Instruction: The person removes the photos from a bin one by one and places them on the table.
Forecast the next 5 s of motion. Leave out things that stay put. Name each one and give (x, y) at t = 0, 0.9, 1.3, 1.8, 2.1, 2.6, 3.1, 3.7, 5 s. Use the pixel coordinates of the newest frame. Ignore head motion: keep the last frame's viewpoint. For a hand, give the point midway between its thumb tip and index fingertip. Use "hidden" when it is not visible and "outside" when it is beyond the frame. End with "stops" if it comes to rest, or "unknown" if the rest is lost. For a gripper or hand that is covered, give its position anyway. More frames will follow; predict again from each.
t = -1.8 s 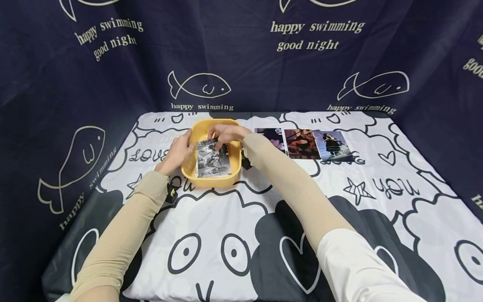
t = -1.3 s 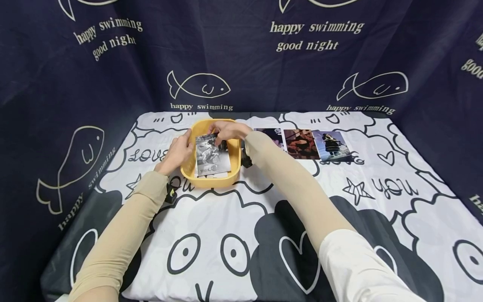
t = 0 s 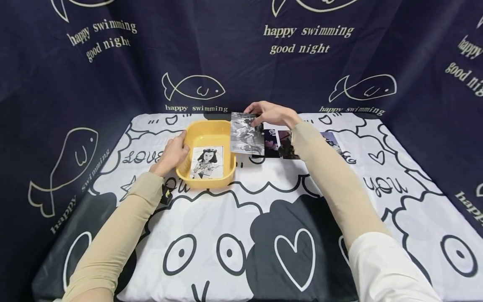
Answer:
black-and-white scene photo: (248, 134) (305, 137) (335, 142) (357, 153) (364, 155) (361, 151) stops
right hand: (253, 120) (312, 123) (344, 128) (364, 137) (367, 141) (364, 139) (363, 137) (364, 134) (283, 122)

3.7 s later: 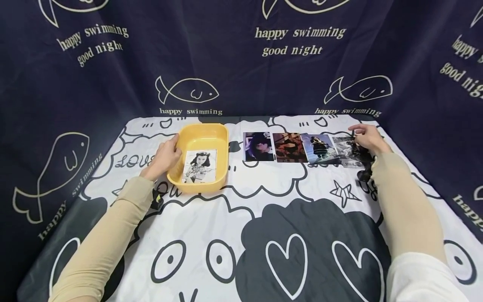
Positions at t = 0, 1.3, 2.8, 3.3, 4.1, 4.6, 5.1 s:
right hand: (359, 134) (275, 124) (204, 146) (210, 148) (212, 153) stops

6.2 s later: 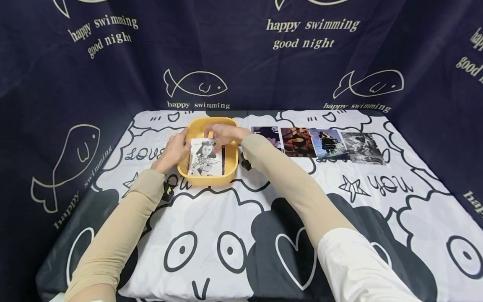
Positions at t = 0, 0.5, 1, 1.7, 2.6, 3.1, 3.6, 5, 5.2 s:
white portrait photo of a woman in a dress: (206, 157) (207, 156) (207, 154) (213, 141) (263, 163) (268, 176) (268, 178) (265, 183) (265, 183)
right hand: (214, 145) (214, 144) (214, 138) (222, 127) (269, 147) (275, 160) (275, 164) (226, 127) (218, 131)

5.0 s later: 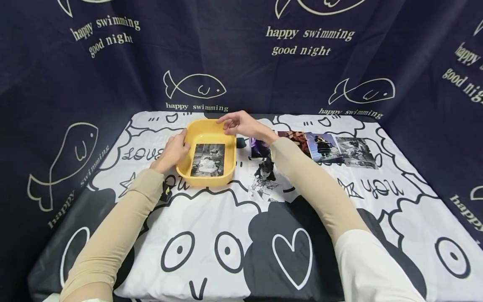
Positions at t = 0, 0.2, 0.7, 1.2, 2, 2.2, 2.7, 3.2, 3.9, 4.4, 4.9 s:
right hand: (226, 128) (218, 132) (214, 140) (215, 143) (216, 146) (216, 147) (214, 148) (215, 148) (213, 147) stops

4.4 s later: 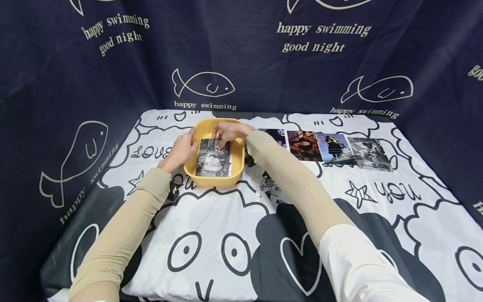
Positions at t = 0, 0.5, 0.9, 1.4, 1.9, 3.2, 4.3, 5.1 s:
dark gray photo of a figure in white: (213, 158) (213, 157) (212, 157) (212, 154) (214, 147) (277, 157) (319, 184) (318, 183)
right hand: (221, 143) (220, 144) (220, 142) (222, 136) (226, 128) (288, 135) (322, 165) (321, 164)

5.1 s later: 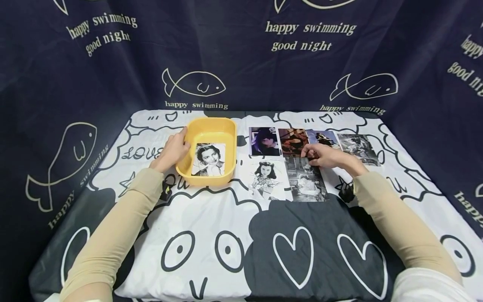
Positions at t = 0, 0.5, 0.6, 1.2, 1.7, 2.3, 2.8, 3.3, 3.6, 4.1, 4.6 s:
dark gray photo of a figure in white: (306, 179) (307, 179) (306, 179) (313, 172) stops
right hand: (311, 161) (311, 161) (311, 162) (283, 143) (253, 128) (224, 125) (212, 134) (213, 139) (216, 142) (217, 144) (218, 147)

